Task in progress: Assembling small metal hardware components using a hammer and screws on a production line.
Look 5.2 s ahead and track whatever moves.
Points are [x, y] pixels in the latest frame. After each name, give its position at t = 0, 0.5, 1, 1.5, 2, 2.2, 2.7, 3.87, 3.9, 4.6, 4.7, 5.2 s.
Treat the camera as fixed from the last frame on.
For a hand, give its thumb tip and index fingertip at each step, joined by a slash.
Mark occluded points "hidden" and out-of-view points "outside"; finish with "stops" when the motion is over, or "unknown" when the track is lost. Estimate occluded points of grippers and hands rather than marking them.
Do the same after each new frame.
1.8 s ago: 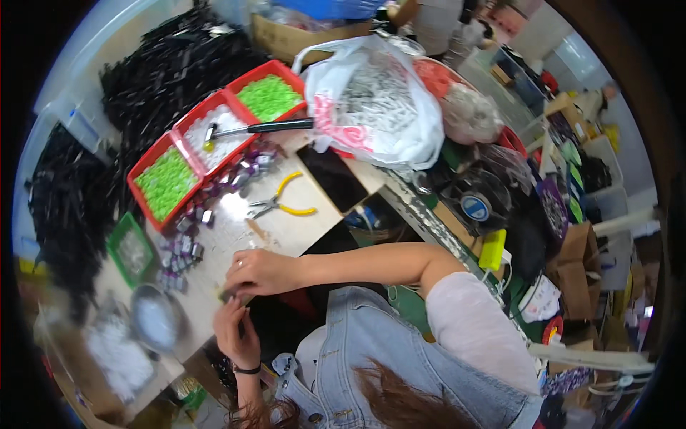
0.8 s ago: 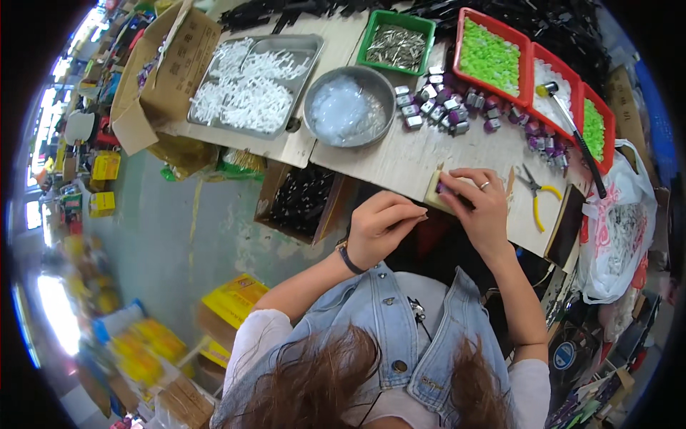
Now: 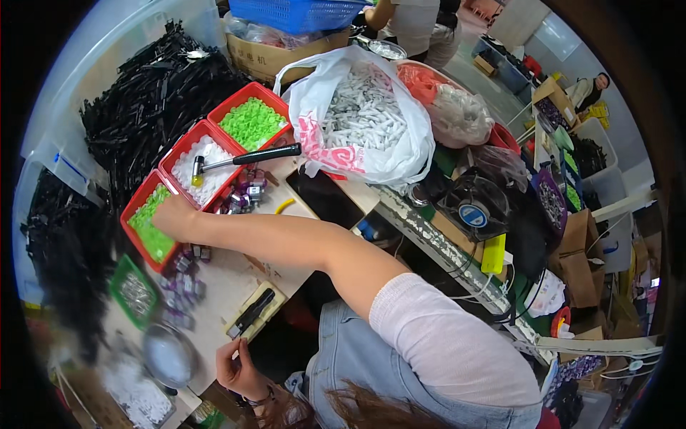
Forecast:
small green plastic gear: hidden hidden hidden [227, 335] [242, 332] [245, 335] [241, 324] stops
small white plastic gear: hidden hidden hidden hidden hidden hidden hidden hidden hidden [233, 342] [231, 349] [239, 323]
left hand: [241, 341]/[239, 341] [247, 345]/[244, 347] [238, 356]/[236, 356] [248, 340]/[245, 337] [258, 329]/[255, 327] [266, 331]/[256, 334] [265, 332]/[257, 332] [253, 333]/[249, 332] [255, 333]/[251, 332] [254, 336]/[250, 333] [255, 338]/[253, 334] [262, 332]/[253, 334]
right hand: [172, 229]/[171, 225] [165, 227]/[163, 223] [169, 223]/[166, 218] [245, 318]/[236, 316] [263, 314]/[254, 312] [270, 322]/[263, 318] [258, 305]/[250, 303] [208, 176]/[207, 170] [207, 174]/[206, 168] [259, 318]/[251, 314] [261, 322]/[253, 317] [263, 296]/[253, 296]

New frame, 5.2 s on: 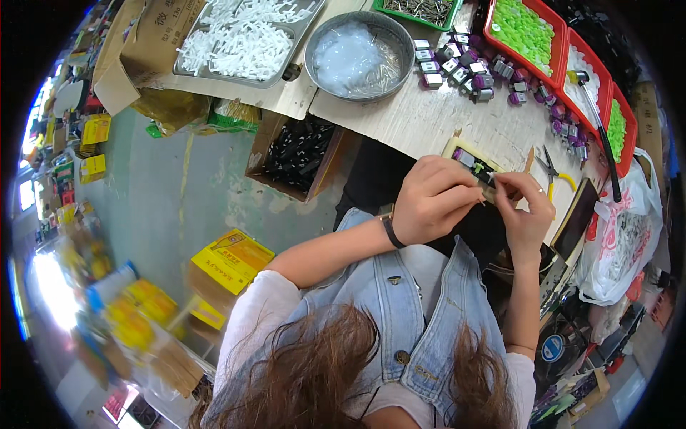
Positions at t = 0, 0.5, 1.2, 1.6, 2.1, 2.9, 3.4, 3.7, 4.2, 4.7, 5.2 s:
small green plastic gear: hidden hidden hidden hidden hidden [512, 180] [488, 177] [486, 180] [500, 197] [501, 187] [498, 216]
left hand: [472, 198]/[477, 192] [472, 187]/[471, 183] [462, 198]/[465, 194] [462, 198]/[469, 193] [447, 195]/[466, 179] [504, 197]/[506, 192] [478, 193]/[482, 187] [472, 192]/[474, 182] [489, 192]/[484, 186] [488, 165]/[489, 169] [489, 226]/[498, 197]
right hand: [502, 184]/[503, 175] [491, 185]/[494, 178] [517, 167]/[525, 149] [610, 106]/[613, 105] [613, 123]/[615, 119] [518, 185]/[522, 179] [491, 188]/[500, 180] [488, 190]/[497, 184] [498, 196]/[506, 192] [502, 187]/[509, 179] [500, 217]/[503, 211]

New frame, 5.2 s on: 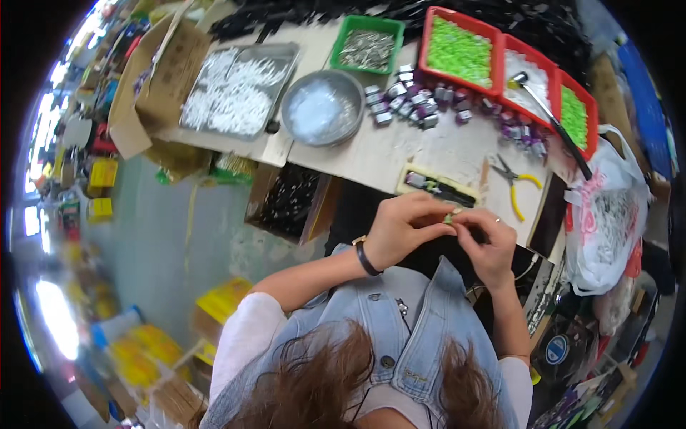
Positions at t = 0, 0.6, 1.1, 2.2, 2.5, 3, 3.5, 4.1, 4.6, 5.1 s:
small green plastic gear: [449, 219] [445, 188] [439, 190] [439, 190] [439, 190] [439, 190] [439, 190] hidden hidden hidden
white plastic shaft piece: hidden hidden hidden hidden [495, 138] [413, 159] [462, 190] stops
left hand: [448, 232]/[452, 204] [422, 229]/[442, 191] [324, 107]/[319, 89] [321, 139]/[322, 132] [353, 107]/[350, 103] [386, 150]/[390, 143] [441, 196]/[435, 175] [439, 206]/[449, 191] [443, 213]/[449, 189] [445, 194]/[456, 152]
right hand: [459, 223]/[460, 217] [458, 196]/[458, 189] [449, 202]/[454, 193] [634, 191]/[637, 184] [498, 148]/[504, 134] [442, 177]/[444, 162] [481, 206]/[482, 197] [469, 213]/[473, 197] [547, 88]/[550, 75] [510, 19]/[510, 11]

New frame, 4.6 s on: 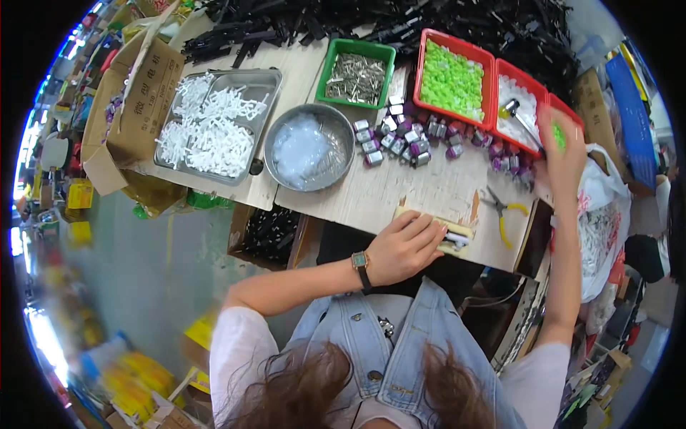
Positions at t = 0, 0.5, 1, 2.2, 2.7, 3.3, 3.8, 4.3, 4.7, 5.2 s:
small hammer with black handle: [535, 142] [535, 142] [535, 142] [497, 283] [479, 270] [505, 219] [541, 156] stops
yellow-handled pliers: [502, 209] [502, 209] [502, 209] [502, 209] [502, 209] [502, 209] [502, 209] [479, 210] [414, 217] [394, 201]
black plastic housing cover: hidden [515, 41] [450, 234] [421, 258] [421, 258] [421, 258] [416, 253] [411, 249] [334, 251] hidden
left hand: [436, 252]/[443, 230] [440, 238]/[456, 200] [427, 242]/[438, 224] [421, 233]/[443, 215] [420, 238]/[429, 215] [444, 261]/[471, 242] [460, 186]/[467, 186] [426, 208]/[434, 199] [384, 229]/[382, 211] [266, 242]/[256, 219]
right hand: [545, 124]/[549, 110] [510, 45]/[511, 36] [444, 245]/[452, 225] [478, 287]/[480, 293] [470, 271]/[468, 287] [507, 225]/[502, 219] [507, 230]/[515, 199] [470, 214]/[467, 200] [421, 226]/[421, 216] [390, 219]/[395, 202]

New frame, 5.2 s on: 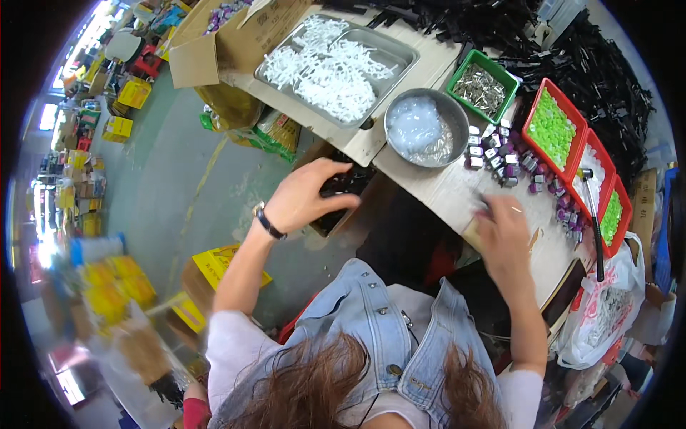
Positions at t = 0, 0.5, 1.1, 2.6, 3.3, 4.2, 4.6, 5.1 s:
yellow-handled pliers: [486, 204] [544, 243] [552, 255] stops
small purple and silver motor: hidden hidden [536, 187] [532, 209] [533, 210] [486, 230] stops
left hand: [354, 195]/[349, 170] [450, 31]/[435, 12] [471, 241]/[499, 241] [469, 86]/[470, 83] [481, 85]/[481, 86] [482, 89]/[483, 85] [496, 92]/[494, 87] [484, 93]/[486, 88]
right hand: [474, 218]/[484, 205] [539, 248]/[553, 231] [537, 197]/[539, 184] [524, 211]/[529, 203] [524, 210]/[531, 203] [488, 237]/[493, 225] [485, 239]/[491, 226] [537, 123]/[541, 119]

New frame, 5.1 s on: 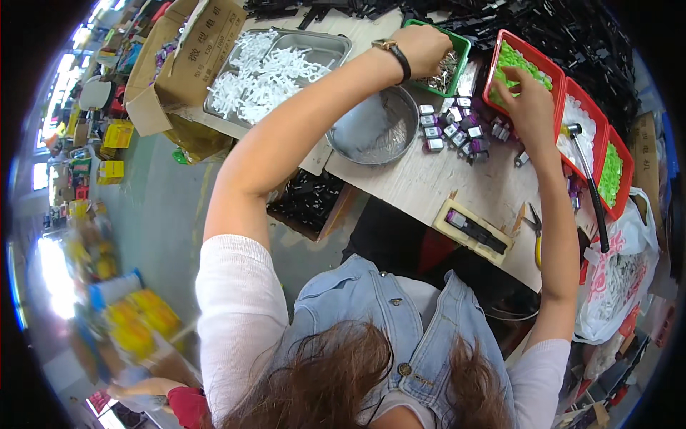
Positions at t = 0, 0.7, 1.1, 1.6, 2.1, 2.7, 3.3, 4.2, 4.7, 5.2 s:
small green plastic gear: hidden hidden hidden hidden [518, 227] [502, 235] [495, 232] [471, 226] stops
left hand: [434, 64]/[436, 57] [457, 52]/[457, 49] [467, 45]/[464, 39] [468, 62]/[471, 54] [486, 225]/[483, 222] [475, 236]/[475, 236] [475, 227]/[475, 225] [456, 244]/[459, 236] [455, 249]/[464, 242] [442, 236]/[447, 232]
right hand: [499, 83]/[505, 78] [537, 113]/[539, 104] [536, 129]/[538, 121] [542, 164]/[544, 153] [507, 221]/[512, 206] [492, 237]/[497, 222] [492, 235]/[496, 220] [483, 232]/[488, 227] [480, 233]/[482, 224] [588, 146]/[589, 141]

